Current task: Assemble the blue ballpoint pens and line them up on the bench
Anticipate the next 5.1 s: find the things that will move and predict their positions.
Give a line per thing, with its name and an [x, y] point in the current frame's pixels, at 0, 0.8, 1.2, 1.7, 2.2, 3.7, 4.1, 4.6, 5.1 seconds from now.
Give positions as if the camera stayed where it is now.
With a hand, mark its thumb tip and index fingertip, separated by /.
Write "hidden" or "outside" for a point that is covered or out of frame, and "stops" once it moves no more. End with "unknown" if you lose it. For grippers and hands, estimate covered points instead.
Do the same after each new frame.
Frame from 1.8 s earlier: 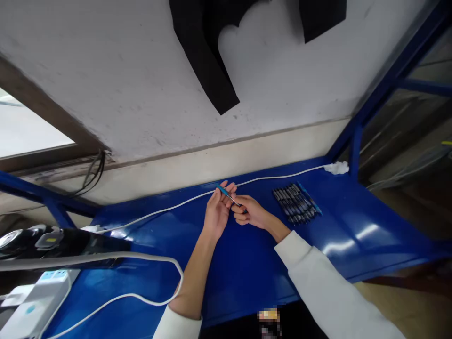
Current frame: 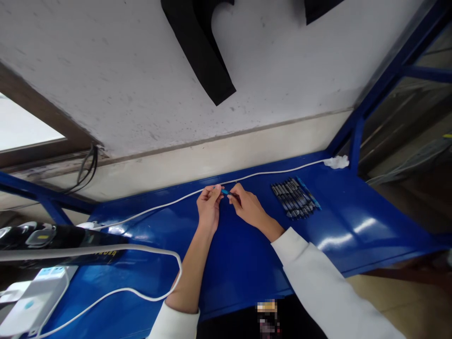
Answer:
blue ballpoint pen: [230, 194] [230, 193] [231, 192] [226, 192] [216, 189] [220, 189] [226, 190] [208, 188] [221, 189]
left hand: [220, 186]/[218, 190] [218, 185]/[219, 182] [222, 187]/[221, 183] [212, 185]/[210, 186] [189, 184]/[190, 182] [208, 184]/[207, 183] [227, 190]/[221, 183] [199, 184]/[195, 185] [216, 187]/[210, 180]

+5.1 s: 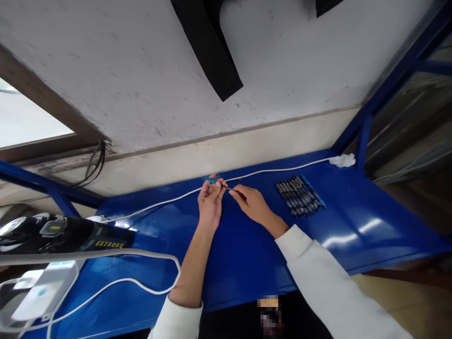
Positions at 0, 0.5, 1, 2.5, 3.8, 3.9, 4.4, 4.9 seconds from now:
left hand: [221, 183]/[215, 176] [235, 188]/[231, 181] [232, 186]/[231, 182] stops
right hand: [230, 193]/[232, 198] [233, 193]/[238, 194] [233, 192]/[236, 191] [234, 192]/[235, 191] [234, 191]/[234, 191] [235, 190]/[233, 194] [234, 190]/[234, 189] [234, 190]/[233, 194]

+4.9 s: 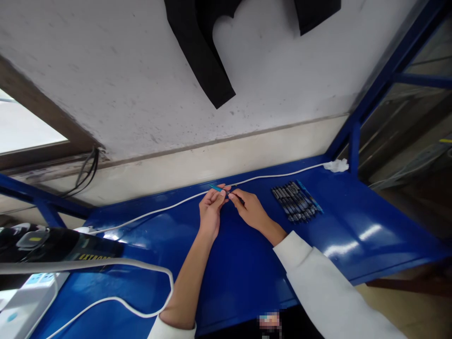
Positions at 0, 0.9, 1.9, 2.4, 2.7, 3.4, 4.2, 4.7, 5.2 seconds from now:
blue ballpoint pen: [227, 193] [225, 193] [231, 190] [253, 195] [262, 196] [262, 197] [245, 181] [229, 207] [226, 211]
left hand: [225, 192]/[224, 188] [225, 192]/[225, 187] [228, 193]/[227, 189] [200, 186]/[218, 186] [201, 186]/[219, 187] [201, 186]/[219, 188] [204, 186]/[220, 188] [226, 192]/[224, 189] [223, 198]/[226, 193]
right hand: [230, 196]/[229, 200] [231, 194]/[230, 204] [236, 189]/[237, 193] [263, 170]/[260, 186] [272, 175]/[274, 193] [273, 177]/[275, 193] [260, 171]/[251, 179] [222, 216]/[220, 203] [219, 225]/[227, 218]

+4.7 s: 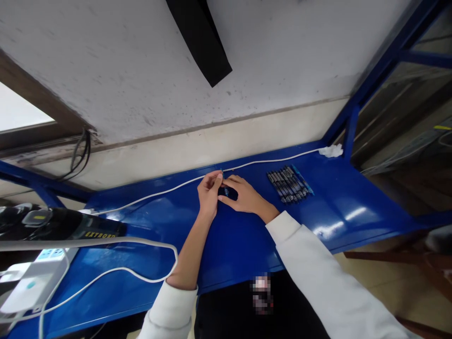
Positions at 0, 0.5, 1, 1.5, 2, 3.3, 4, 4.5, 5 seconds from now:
black and grey ballpoint pen: [275, 188] [275, 188] [275, 188] [275, 188] [268, 187] [227, 168] [221, 173] [217, 172] [226, 174]
left hand: [222, 176]/[221, 173] [220, 181]/[223, 177] [215, 177]/[218, 174] [214, 177]/[218, 175] [213, 177]/[217, 175] [224, 178]/[224, 174] [213, 173]/[221, 173] stops
right hand: [219, 198]/[217, 187] [216, 206]/[224, 200] [256, 182]/[255, 176] [275, 188]/[279, 190] [278, 188]/[278, 187] [226, 176]/[224, 175] [222, 181]/[218, 177] [221, 182]/[220, 180] [223, 180]/[221, 181]

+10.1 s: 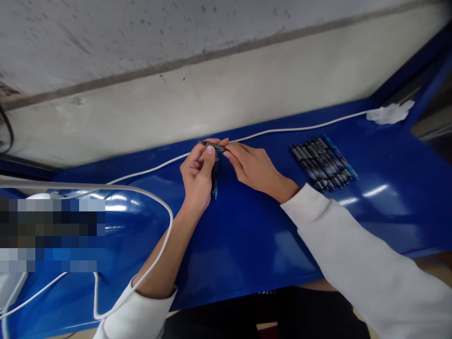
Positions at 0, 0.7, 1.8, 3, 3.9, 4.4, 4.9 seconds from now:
black and grey ballpoint pen: [222, 149] [224, 150] [222, 149] [222, 151] [213, 150] [206, 150] [208, 151]
left hand: [217, 146]/[222, 143] [218, 147]/[217, 153] [220, 149]/[215, 154] [218, 147]/[217, 151] [206, 143]/[207, 157] [176, 142]/[189, 150] [181, 142]/[193, 148]
right hand: [226, 155]/[220, 148] [224, 157]/[226, 150] [225, 155]/[224, 153] [223, 157]/[224, 154] [223, 158]/[221, 155] stops

